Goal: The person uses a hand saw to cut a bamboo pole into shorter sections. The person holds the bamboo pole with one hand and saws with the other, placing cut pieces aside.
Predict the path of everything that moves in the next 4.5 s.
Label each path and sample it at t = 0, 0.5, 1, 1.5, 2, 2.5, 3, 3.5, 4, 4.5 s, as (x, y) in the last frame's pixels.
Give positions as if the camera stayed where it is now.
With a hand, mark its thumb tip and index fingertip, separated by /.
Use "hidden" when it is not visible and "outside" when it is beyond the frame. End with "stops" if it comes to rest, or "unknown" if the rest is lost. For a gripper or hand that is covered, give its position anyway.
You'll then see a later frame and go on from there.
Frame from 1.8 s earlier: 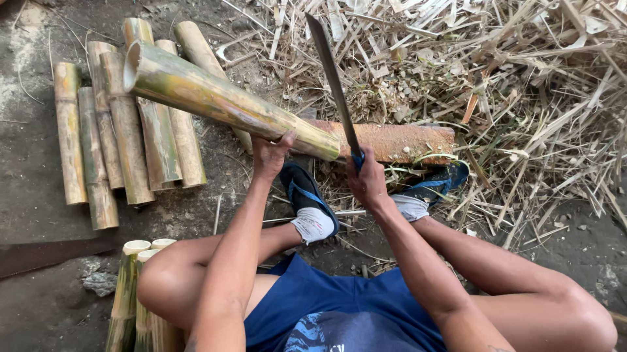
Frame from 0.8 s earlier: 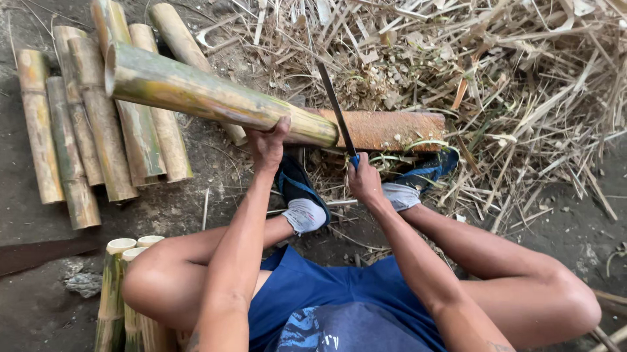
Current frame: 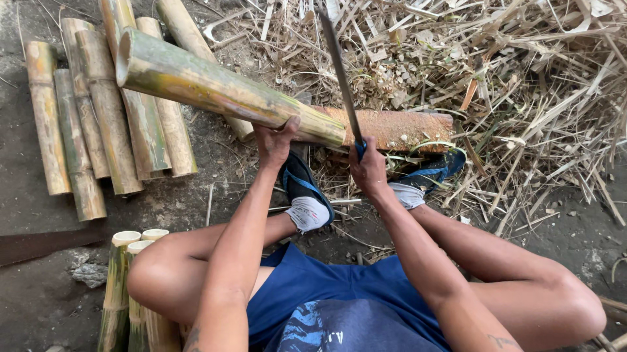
machete with blue handle: (342, 82) (344, 71) (341, 86) (347, 103) (348, 105) (348, 96) (351, 104) (345, 99) (339, 103) (342, 110)
left hand: (297, 121)/(268, 99) (296, 124)/(281, 103) (301, 123)/(283, 103) (298, 112)/(245, 95) (296, 114)/(248, 95) (295, 116)/(249, 96) (299, 117)/(257, 94) (298, 121)/(263, 96) (300, 120)/(267, 95) (290, 119)/(248, 98)

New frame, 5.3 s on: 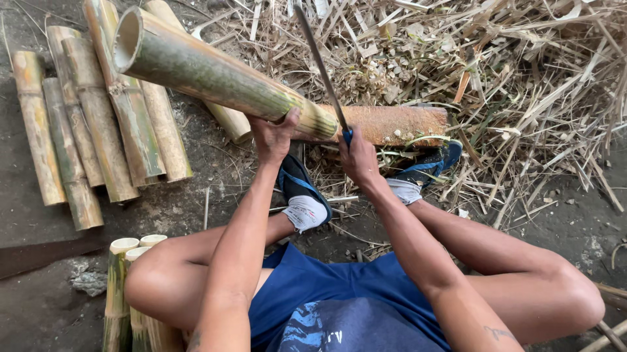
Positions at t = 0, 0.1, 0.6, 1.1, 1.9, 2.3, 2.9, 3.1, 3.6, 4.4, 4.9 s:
long green-yellow bamboo tube: (224, 83) (225, 85) (220, 86) (225, 89) (215, 88) (216, 92) (218, 84) (220, 90) (213, 88) (215, 89) (218, 86)
machete with blue handle: (323, 74) (332, 71) (345, 66) (334, 77) (328, 94) (340, 74) (330, 84) (342, 93) (338, 115) (338, 76) (338, 72)
left hand: (298, 113)/(249, 87) (295, 113)/(250, 90) (288, 117)/(262, 93) (294, 120)/(266, 92) (286, 116)/(229, 99) (285, 114)/(227, 103) (289, 118)/(240, 93) (287, 118)/(242, 96) (277, 113)/(225, 95) (283, 116)/(230, 99) (285, 118)/(245, 93)
right hand: (344, 139)/(351, 136) (346, 139)/(354, 135) (354, 136)/(363, 131) (348, 142)/(356, 138) (346, 145)/(356, 142) (351, 143)/(361, 138) (348, 146)/(357, 142) (352, 147)/(362, 143) (347, 158)/(356, 155) (351, 147)/(360, 140) (352, 144)/(361, 139)

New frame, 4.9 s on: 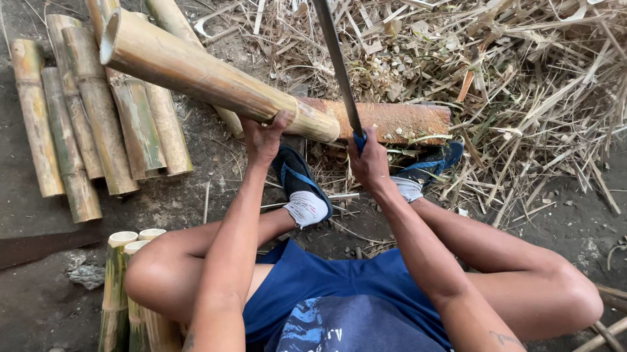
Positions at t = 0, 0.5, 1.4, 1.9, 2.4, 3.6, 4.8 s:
machete with blue handle: (340, 70) (335, 78) (340, 77) (335, 82) (333, 84) (334, 75) (336, 108)
left hand: (286, 116)/(246, 91) (291, 117)/(251, 89) (281, 109)/(238, 89) (280, 112)/(229, 95) (282, 112)/(246, 87) (283, 110)/(232, 93) (283, 118)/(242, 91)

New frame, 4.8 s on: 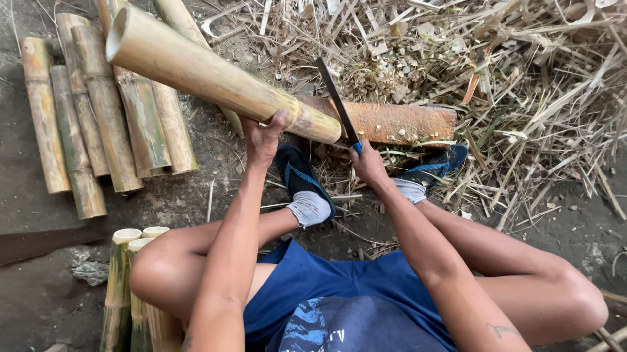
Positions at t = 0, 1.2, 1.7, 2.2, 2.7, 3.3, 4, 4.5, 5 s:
long green-yellow bamboo tube: (223, 83) (223, 77) (226, 69) (226, 71) (224, 75) (216, 68) (230, 73) (230, 73) (227, 79)
machete with blue handle: (339, 106) (327, 81) (331, 78) (332, 96) (339, 96) (347, 65) (343, 96) (332, 90) (339, 97)
left hand: (286, 114)/(246, 87) (289, 107)/(239, 87) (292, 108)/(255, 82) (293, 110)/(248, 83) (288, 109)/(237, 86) (287, 97)/(226, 85) (296, 101)/(236, 86) (297, 108)/(244, 83) (293, 114)/(242, 92)
right hand: (352, 150)/(360, 146) (346, 140)/(355, 135) (350, 139)/(359, 134) (348, 141)/(355, 139) (347, 146)/(355, 145) (352, 131)/(361, 123) (347, 141)/(355, 140) (342, 136)/(352, 134) (348, 145)/(357, 143)

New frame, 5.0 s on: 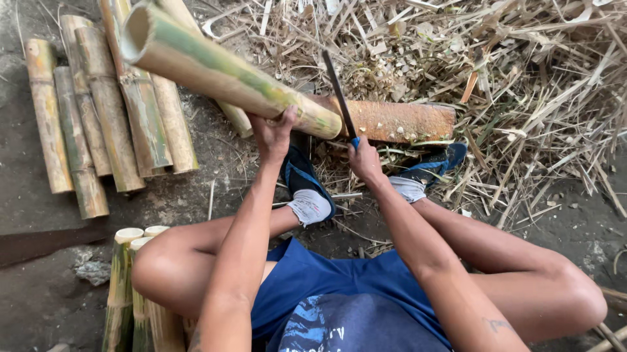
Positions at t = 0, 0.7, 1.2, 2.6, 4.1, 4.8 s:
long green-yellow bamboo tube: (231, 79) (232, 81) (236, 84) (229, 90) (231, 95) (232, 94)
machete with blue handle: (341, 98) (339, 95) (345, 95) (351, 67) (345, 77) (335, 97)
left hand: (295, 114)/(246, 92) (301, 110)/(250, 89) (301, 115)/(251, 92) (294, 107)/(240, 97) (293, 122)/(282, 101) (289, 124)/(271, 99)

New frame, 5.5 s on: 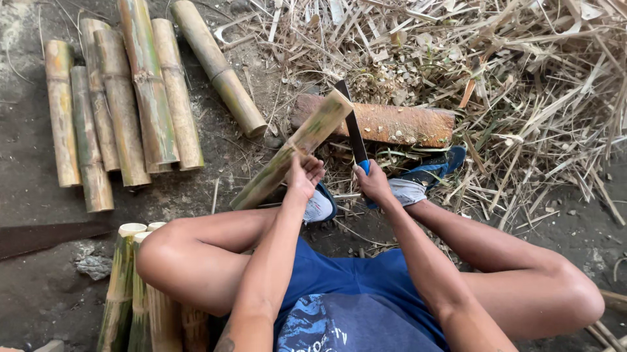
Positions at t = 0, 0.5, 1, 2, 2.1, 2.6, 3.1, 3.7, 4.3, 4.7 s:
long green-yellow bamboo tube: (292, 152) (304, 144) (284, 82) (244, 55) (245, 56) (240, 58) (241, 67) (239, 67) (243, 70) (240, 73)
machete with blue handle: (353, 129) (362, 140) (369, 139) (342, 91) (341, 73) (350, 95) (348, 98) (348, 105) (352, 101) (350, 86)
left hand: (294, 147)/(307, 154) (317, 149)/(309, 108) (317, 103)/(259, 62) (291, 71)/(231, 61) (292, 73)/(234, 61) (293, 80)/(233, 63) (290, 90)/(229, 72) (298, 93)/(252, 73) (303, 98)/(255, 77) (303, 101)/(249, 84)
right hand: (354, 166)/(361, 171) (358, 174)/(366, 176) (368, 184)/(376, 180) (353, 141)/(361, 137) (355, 136)/(362, 131) (361, 143)/(368, 143) (359, 143)/(367, 140) (356, 153)/(364, 152) (361, 146)/(369, 142) (361, 143)/(369, 140)

